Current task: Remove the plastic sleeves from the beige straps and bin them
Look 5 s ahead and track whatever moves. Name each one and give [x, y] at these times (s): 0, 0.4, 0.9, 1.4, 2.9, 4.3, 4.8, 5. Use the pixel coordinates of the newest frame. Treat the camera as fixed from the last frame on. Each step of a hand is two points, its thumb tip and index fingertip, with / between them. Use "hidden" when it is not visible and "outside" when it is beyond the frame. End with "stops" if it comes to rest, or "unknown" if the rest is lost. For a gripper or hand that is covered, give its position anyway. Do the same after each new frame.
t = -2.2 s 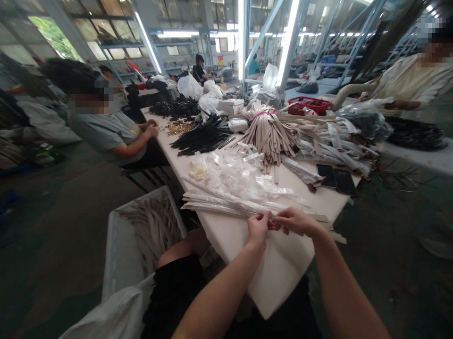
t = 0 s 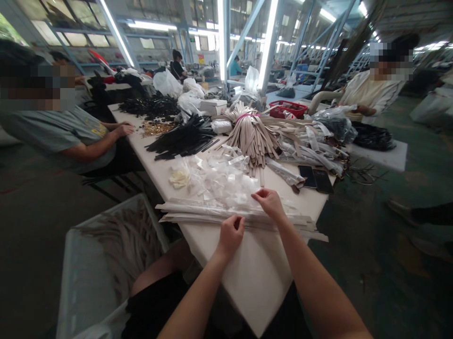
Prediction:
clear plastic sleeve: [248, 198] [236, 196] [238, 195] [234, 194] [231, 193] [237, 194] stops
left hand: [245, 220]/[246, 224] [238, 214]/[236, 216] [236, 210]/[238, 217] [236, 211]/[234, 219] [232, 212]/[229, 220] [235, 206]/[231, 207] [240, 217]/[241, 218] [239, 216]/[239, 218]
right hand: [253, 195]/[255, 198] [236, 207]/[237, 210] [245, 197]/[243, 199] [263, 166]/[266, 165] unknown

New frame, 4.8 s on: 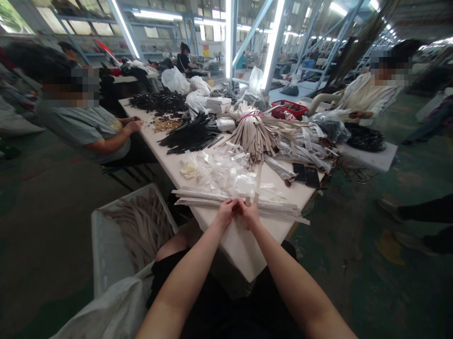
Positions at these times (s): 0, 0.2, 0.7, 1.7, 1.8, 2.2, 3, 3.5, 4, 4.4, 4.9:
long beige strap: [239, 224] [240, 224] [241, 222] [244, 219] [245, 219] [247, 218] [244, 216] stops

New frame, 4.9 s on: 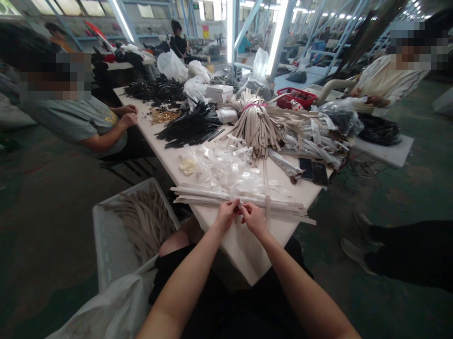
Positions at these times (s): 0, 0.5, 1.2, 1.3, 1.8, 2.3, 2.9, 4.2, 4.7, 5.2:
long beige strap: [246, 218] [245, 211] [242, 206] [242, 206] [257, 193] [269, 176] [275, 158] [271, 145] [272, 148] [277, 141]
clear plastic sleeve: [236, 189] [228, 189] [217, 185] [225, 184] [235, 180] [250, 159] [256, 146] [262, 141] [269, 147] [276, 140]
left hand: [239, 200]/[241, 205] [237, 199]/[239, 203] [236, 198]/[240, 201] [240, 198]/[243, 202] [259, 186]/[262, 187] [276, 168]/[275, 171] [286, 161]/[287, 164] [292, 163]/[292, 163] [295, 171]/[295, 174] [280, 139]/[285, 145]
right hand: [242, 207]/[241, 210] [242, 211]/[243, 220] [242, 210]/[241, 217] [244, 208]/[242, 215] [258, 199]/[254, 201] [274, 186]/[268, 188] [283, 175]/[276, 182] [287, 179]/[278, 183] [290, 178]/[284, 185] [304, 180]/[297, 183]

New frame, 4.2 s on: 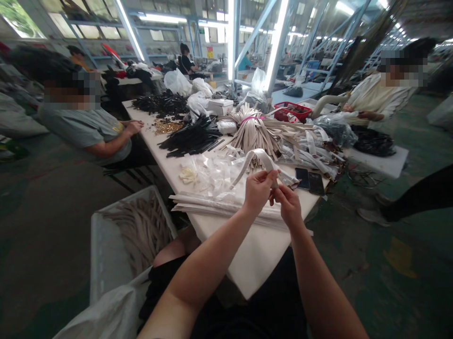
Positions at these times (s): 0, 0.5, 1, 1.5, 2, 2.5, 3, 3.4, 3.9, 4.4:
long beige strap: [263, 156] [265, 159] [269, 153] [238, 160] [239, 210] [235, 223] stops
clear plastic sleeve: [255, 153] [262, 158] [268, 152] [238, 160] [239, 210] [235, 223] stops
heap of clear plastic sleeves: [222, 179] [222, 179] [222, 179] [222, 179] [222, 179] [222, 179] [222, 179] [230, 170] [228, 176] [221, 175]
left hand: [280, 173]/[282, 173] [284, 181]/[285, 183] [268, 152]/[275, 156] [203, 130]/[208, 128] [178, 190]/[183, 190] [203, 166]/[205, 161] [213, 163]/[208, 160] [213, 161]/[211, 159] [221, 174]/[222, 169] [219, 175]/[220, 168]
right hand: [277, 188]/[270, 191] [280, 187]/[276, 194] [293, 189]/[287, 192] [305, 208]/[305, 216] [296, 221]/[298, 226] [262, 217]/[259, 210] [247, 229]/[240, 221] [246, 220]/[239, 214] [218, 151]/[215, 150] [214, 163]/[213, 158]

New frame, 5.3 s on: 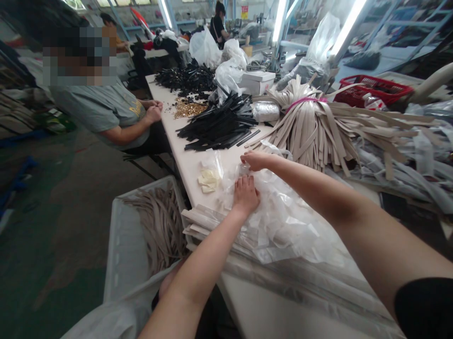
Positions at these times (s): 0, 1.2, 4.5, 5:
long beige strap: [258, 153] [252, 156] hidden [301, 281]
clear plastic sleeve: hidden hidden [267, 200] [275, 223]
heap of clear plastic sleeves: [280, 216] [280, 216] [303, 257] [303, 257]
left hand: [256, 190]/[254, 176] [257, 191]/[257, 183] [259, 158]/[259, 160] [262, 196]/[269, 200]

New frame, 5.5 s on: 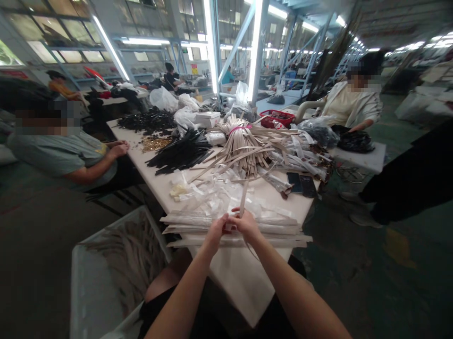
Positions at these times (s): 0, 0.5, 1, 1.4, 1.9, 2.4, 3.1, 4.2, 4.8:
long beige strap: [243, 226] [245, 236] [271, 237] [270, 241] [258, 244] [255, 241] [259, 242] [251, 235] [245, 231]
clear plastic sleeve: [225, 213] [231, 219] [214, 204] [208, 213] [229, 225] [230, 223] [220, 213] [220, 210] [217, 210]
left hand: [227, 214]/[233, 219] [226, 201]/[225, 198] [177, 175]/[182, 174] [183, 192]/[178, 190] [244, 232]/[243, 237] [243, 234]/[244, 238] [229, 216]/[230, 220] [238, 218]/[239, 222] [237, 221]/[239, 224]
right hand: [230, 218]/[234, 211] [232, 241]/[235, 241] [258, 233]/[259, 235] [255, 237]/[259, 239] [245, 241]/[250, 242] [244, 231]/[246, 242] [256, 240]/[257, 246] [247, 230]/[247, 240] [248, 234]/[250, 242]

